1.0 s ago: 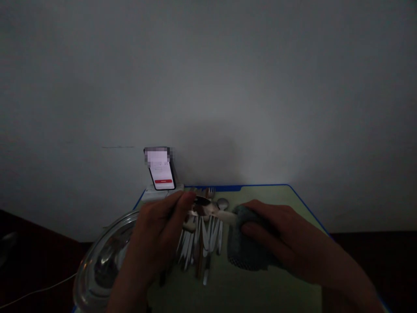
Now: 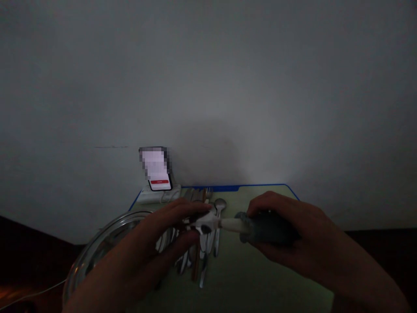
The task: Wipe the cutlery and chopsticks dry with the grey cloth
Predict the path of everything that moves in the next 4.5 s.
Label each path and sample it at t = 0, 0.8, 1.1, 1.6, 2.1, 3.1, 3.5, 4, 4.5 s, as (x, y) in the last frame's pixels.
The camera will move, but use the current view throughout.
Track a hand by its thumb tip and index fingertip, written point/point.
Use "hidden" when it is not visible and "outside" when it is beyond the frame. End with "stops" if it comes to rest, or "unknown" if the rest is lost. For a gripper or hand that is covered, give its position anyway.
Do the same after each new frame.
white-handled fork: (219, 223) (221, 236) (221, 233) (216, 232) (218, 226) (226, 232) (230, 241) (223, 222) (223, 226)
grey cloth: (264, 230) (246, 258) (244, 255) (244, 246) (251, 240) (254, 254) (259, 249) (251, 232) (250, 247)
left hand: (193, 234)/(207, 208) (214, 244)/(227, 234) (212, 242)/(226, 224) (198, 233)/(203, 215) (191, 225)/(193, 215) (202, 234)/(209, 204) (193, 232)/(209, 239) (204, 224)/(207, 207) (208, 235)/(209, 242)
right hand: (261, 236)/(250, 218) (231, 254)/(229, 244) (234, 248)/(232, 245) (242, 248)/(231, 229) (246, 243)/(235, 224) (248, 244)/(237, 233) (245, 258)/(237, 231) (238, 242)/(233, 218) (235, 245)/(233, 232)

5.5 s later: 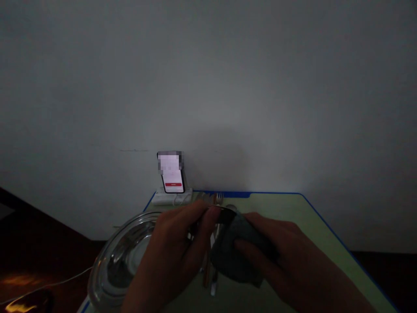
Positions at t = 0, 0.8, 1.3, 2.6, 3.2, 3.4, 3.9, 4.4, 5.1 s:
white-handled fork: (226, 214) (236, 241) (254, 259) (244, 251) (235, 260) (235, 264) (246, 269) outside outside
grey cloth: (238, 250) (262, 280) (302, 308) (282, 290) (289, 300) (286, 305) outside outside outside
left hand: (216, 212)/(216, 230) (238, 252)/(240, 267) (235, 265)/(236, 260) (240, 266)/(236, 236) (244, 265)/(229, 271) (248, 275)/(242, 261) (238, 274)/(230, 266) (237, 312)/(245, 304) (218, 299)/outside
right hand: (238, 242)/(231, 239) (252, 260)/(251, 263) (287, 302)/(275, 277) (269, 273)/(273, 263) (267, 287)/(261, 261) (267, 296)/(263, 272) (283, 304)/(278, 284) outside/(285, 297) outside/(297, 304)

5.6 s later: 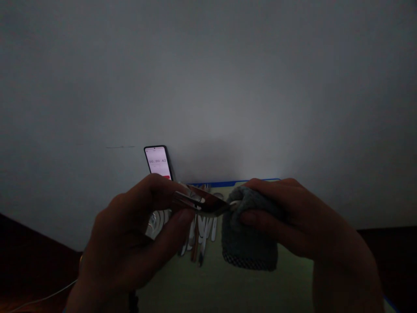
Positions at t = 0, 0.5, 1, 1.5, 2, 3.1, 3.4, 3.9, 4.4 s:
white-handled fork: (218, 206) (215, 205) (212, 204) (210, 207) (215, 197) (205, 218) (209, 213) (208, 221) (223, 221)
grey cloth: (249, 231) (249, 227) (245, 221) (243, 220) (245, 199) (228, 240) (236, 234) (235, 239) (255, 238)
right hand: (239, 218)/(242, 218) (237, 218)/(246, 217) (233, 219)/(231, 207) (234, 221)/(226, 204) (236, 201)/(224, 186) (214, 229)/(217, 228) (220, 223)/(223, 225) (220, 229)/(226, 231) (240, 235)/(240, 230)

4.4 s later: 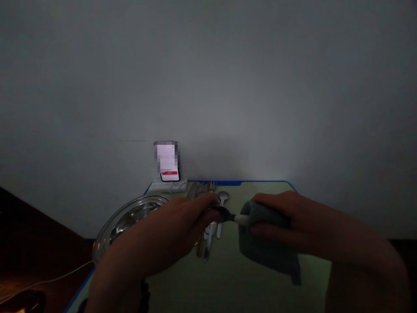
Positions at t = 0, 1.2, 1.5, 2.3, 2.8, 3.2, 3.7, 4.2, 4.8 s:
white-handled fork: (233, 217) (224, 208) (225, 210) (222, 210) (214, 202) (211, 205) (211, 197) (208, 184) (199, 172)
grey cloth: (267, 237) (247, 234) (253, 244) (247, 244) (248, 227) (250, 240) (241, 233) (242, 220) (241, 165)
left hand: (216, 213)/(220, 214) (218, 210)/(212, 211) (225, 220)/(215, 217) (222, 220)/(222, 220) (200, 191)/(202, 203) (192, 185)/(198, 201) (203, 186)/(201, 203) (199, 172)/(199, 178) (203, 168)/(208, 182)
right hand: (252, 233)/(251, 228) (237, 234)/(228, 219) (238, 236)/(232, 226) (232, 235)/(231, 232) (244, 225)/(231, 210) (260, 240)/(237, 210) (223, 222)/(229, 216) (232, 203)/(239, 208) (269, 149)/(250, 146)

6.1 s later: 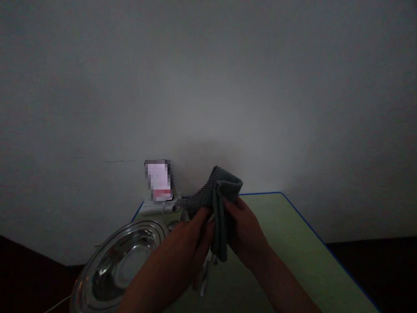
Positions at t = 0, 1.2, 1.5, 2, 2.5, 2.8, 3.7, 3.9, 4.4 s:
white-handled fork: (211, 220) (221, 219) (220, 229) (229, 262) (190, 198) (196, 198) (212, 235) (210, 236) hidden
grey cloth: (217, 202) (239, 197) (226, 201) (223, 207) (247, 196) (219, 227) (250, 243) (253, 239) (223, 256)
left hand: (210, 227)/(215, 218) (204, 244)/(214, 225) (218, 252)/(218, 255) (232, 250)/(233, 248) (201, 217)/(202, 211) (207, 219)/(198, 208) (204, 233)/(208, 238) (201, 232)/(205, 235) (209, 234)/(214, 235)
right hand: (221, 197)/(216, 193) (246, 187)/(233, 190) (228, 197)/(225, 189) (228, 195)/(222, 208) (261, 189)/(246, 188) (217, 231)/(213, 232) (243, 235)/(236, 241) (249, 216)/(241, 236) (219, 257)/(217, 257)

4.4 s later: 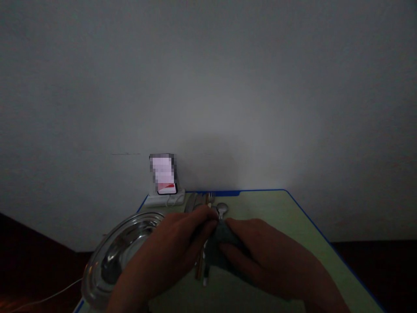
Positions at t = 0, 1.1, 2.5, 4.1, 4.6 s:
white-handled fork: hidden (224, 217) (216, 219) (217, 237) (216, 236)
grey cloth: (227, 248) (252, 246) (260, 251) (261, 258) (260, 257)
left hand: (213, 226)/(218, 227) (220, 222)/(217, 238) (194, 210)/(197, 223) (194, 232)/(188, 248) (209, 232)/(203, 246)
right hand: (224, 249)/(221, 249) (235, 229)/(237, 236) (243, 241)/(244, 242) (244, 253)/(237, 243) (237, 253)/(233, 242)

